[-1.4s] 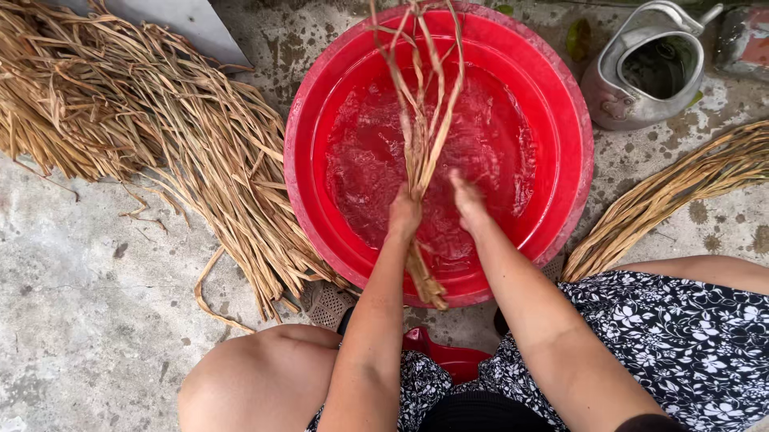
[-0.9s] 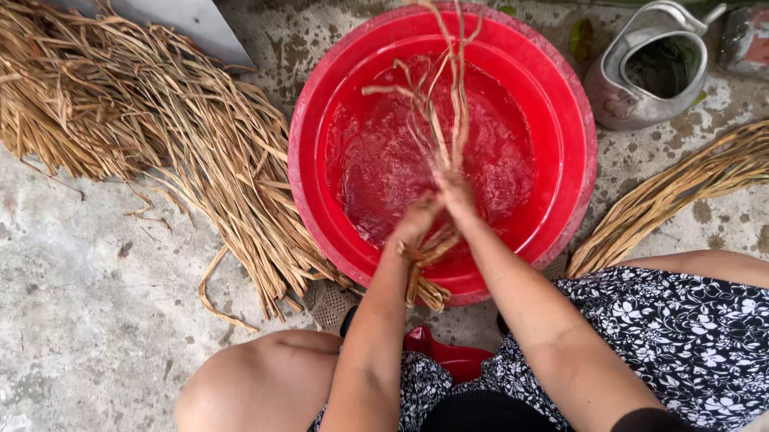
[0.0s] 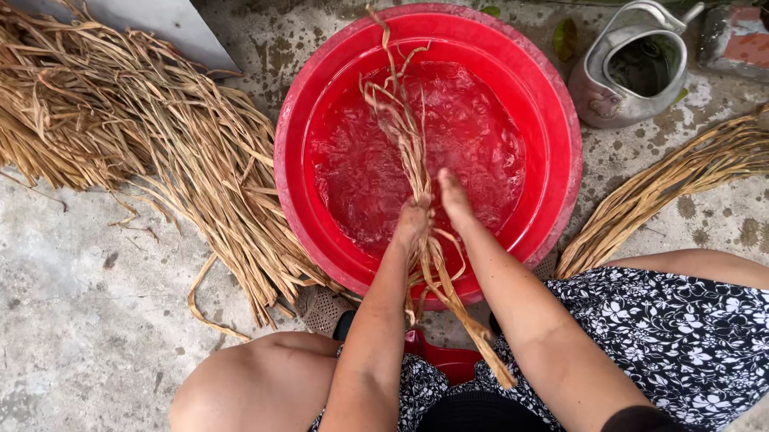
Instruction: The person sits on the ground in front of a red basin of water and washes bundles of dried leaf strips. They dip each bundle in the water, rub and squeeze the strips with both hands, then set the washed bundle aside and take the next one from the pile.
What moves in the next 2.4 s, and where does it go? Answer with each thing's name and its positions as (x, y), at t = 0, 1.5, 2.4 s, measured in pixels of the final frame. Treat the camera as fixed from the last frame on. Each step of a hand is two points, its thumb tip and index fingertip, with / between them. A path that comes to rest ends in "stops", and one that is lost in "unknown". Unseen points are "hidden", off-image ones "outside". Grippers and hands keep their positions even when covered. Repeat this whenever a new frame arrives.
small bundle of dried leaf strips: (418, 186) (453, 202) (447, 194)
left hand: (432, 196)/(429, 203) (437, 211)/(413, 218) (441, 186)/(425, 171)
right hand: (436, 162)/(438, 165) (465, 110)/(452, 107) (435, 111)/(419, 114)

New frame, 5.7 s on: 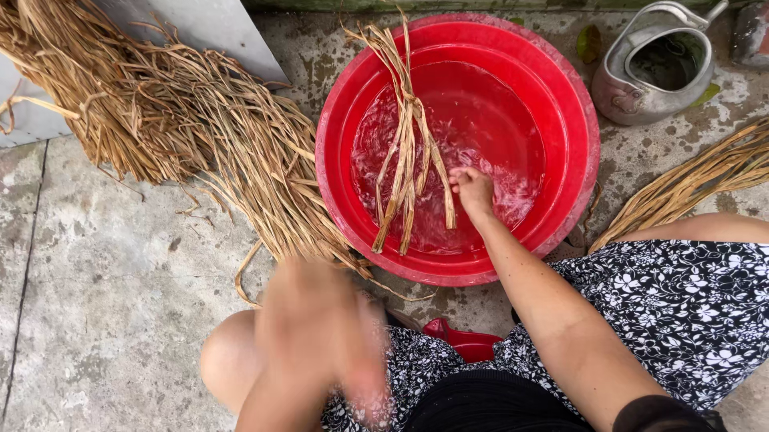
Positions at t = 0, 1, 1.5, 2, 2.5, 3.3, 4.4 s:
small bundle of dried leaf strips: (408, 132) (423, 134) (423, 142) (431, 151) (427, 152) (418, 139) (335, 155)
left hand: (335, 394)/(312, 401) (418, 202)/(417, 202) (437, 201)/(426, 200) (447, 220)/(445, 228) (442, 222)/(421, 233) (450, 195)/(451, 205) (330, 206)/(338, 224)
right hand: (457, 173)/(449, 171) (485, 185)/(482, 183) (453, 200)/(454, 200) (444, 210)/(446, 211) (432, 218)/(430, 211) (424, 225)/(424, 212) (532, 131)/(509, 149)

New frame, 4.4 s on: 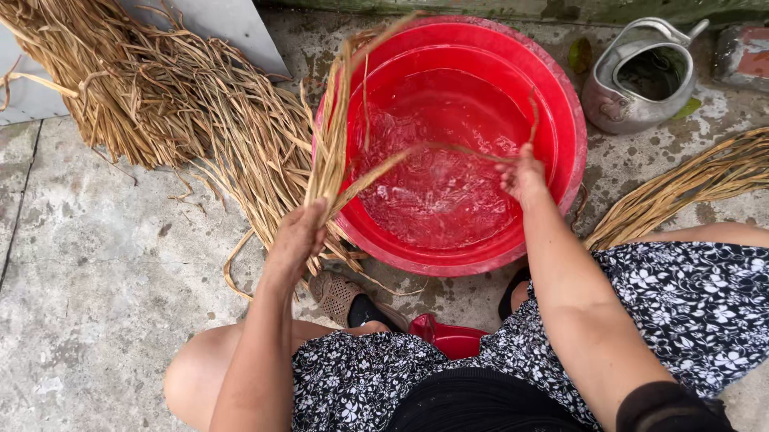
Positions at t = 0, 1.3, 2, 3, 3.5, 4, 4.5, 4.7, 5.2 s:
small bundle of dried leaf strips: (332, 144) (366, 169) (390, 180) (397, 182) (444, 204) (410, 202) (439, 215) (414, 183) (405, 170)
left hand: (323, 200)/(331, 219) (350, 201)/(355, 208) (368, 202)/(372, 212) (397, 206)/(401, 216) (422, 242)/(419, 247) (401, 223)/(385, 214) (403, 255)/(396, 247) (339, 227)/(340, 226) (399, 225)/(399, 226)
right hand: (524, 140)/(502, 156) (503, 139)/(479, 155) (454, 148)/(454, 159) (402, 173)/(396, 187) (485, 142)/(482, 150) (449, 139)/(430, 156) (480, 167)/(473, 161) (533, 148)/(517, 151) (401, 182)/(385, 196)

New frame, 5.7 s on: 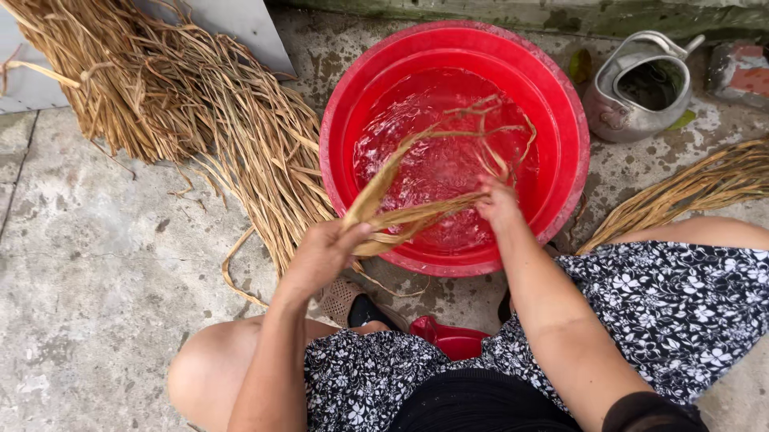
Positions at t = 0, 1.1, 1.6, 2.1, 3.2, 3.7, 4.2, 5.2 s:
small bundle of dried leaf strips: (408, 198) (454, 112) (450, 120) (430, 124) (400, 137) (397, 140) (392, 139) (377, 127)
left hand: (367, 230)/(368, 246) (458, 179)/(459, 177) (459, 166)/(466, 165) (446, 165)/(444, 160) (402, 181)/(401, 178) (404, 182)/(406, 182) (389, 193)/(405, 194) (376, 182)/(402, 180)
right hand: (481, 166)/(475, 167) (460, 129)/(443, 125) (446, 135)/(433, 148) (444, 146)/(431, 144) (416, 180)/(415, 179) (415, 181)/(410, 188) (392, 195)/(384, 192) (393, 191)/(386, 171)

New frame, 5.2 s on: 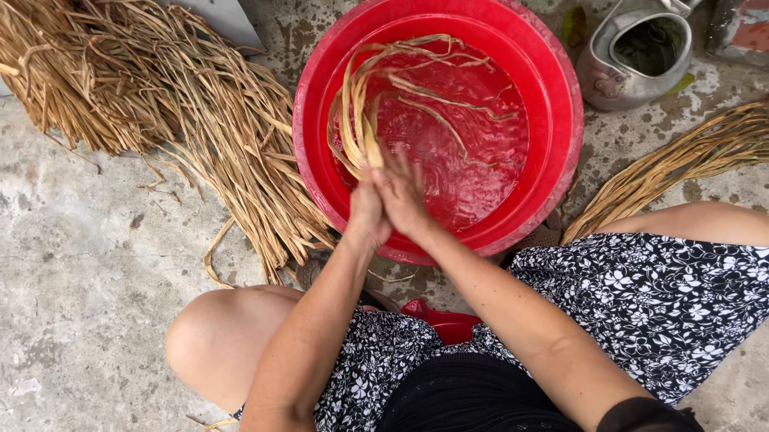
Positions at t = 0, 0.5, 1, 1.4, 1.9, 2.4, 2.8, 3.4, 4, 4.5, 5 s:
small bundle of dried leaf strips: (358, 102) (378, 119) (403, 122) (396, 121) (421, 132) (535, 63) (421, 90) (399, 130) (418, 93) (389, 143) (457, 70)
left hand: (360, 162)/(388, 157) (423, 215)/(400, 200) (398, 206)/(399, 201) (416, 190)/(397, 177) (400, 105)/(401, 93) (322, 100)/(355, 113) (424, 85)/(432, 75) (296, 97)/(296, 98) (422, 86)/(441, 88) (305, 97)/(313, 87) (330, 112)/(338, 128)
right hand: (379, 171)/(370, 149) (387, 183)/(383, 183) (435, 198)/(435, 198) (420, 192)/(434, 205) (475, 170)/(485, 177) (659, 92)/(647, 107) (447, 157)/(451, 167) (483, 151)/(492, 164) (437, 149)/(438, 143) (470, 179)/(474, 176) (531, 147)/(535, 137)

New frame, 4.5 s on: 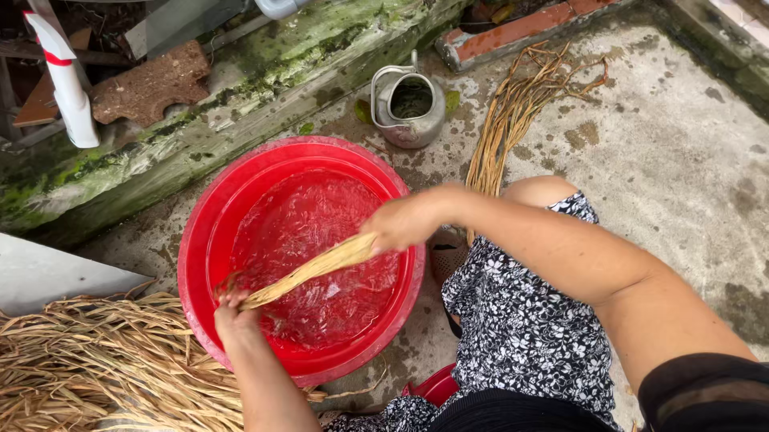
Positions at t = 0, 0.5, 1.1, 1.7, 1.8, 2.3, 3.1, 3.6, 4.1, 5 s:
small bundle of dried leaf strips: (300, 274) (312, 189) (349, 230) (351, 181) (341, 127) (419, 142) (497, 157) (505, 129) hidden hidden
left hand: (220, 282)/(221, 271) (244, 282)/(265, 285) (327, 298)/(330, 296) (334, 283)/(322, 295) (332, 280)/(322, 287) (319, 294)/(311, 289) (307, 317)/(300, 310) (311, 297)/(306, 293) (219, 359)/(205, 362) (289, 391)/(286, 413)
right hand: (376, 256)/(380, 250) (405, 199)/(403, 190) (400, 314)/(394, 308) (412, 138)/(421, 140) (440, 82)/(447, 89) unknown

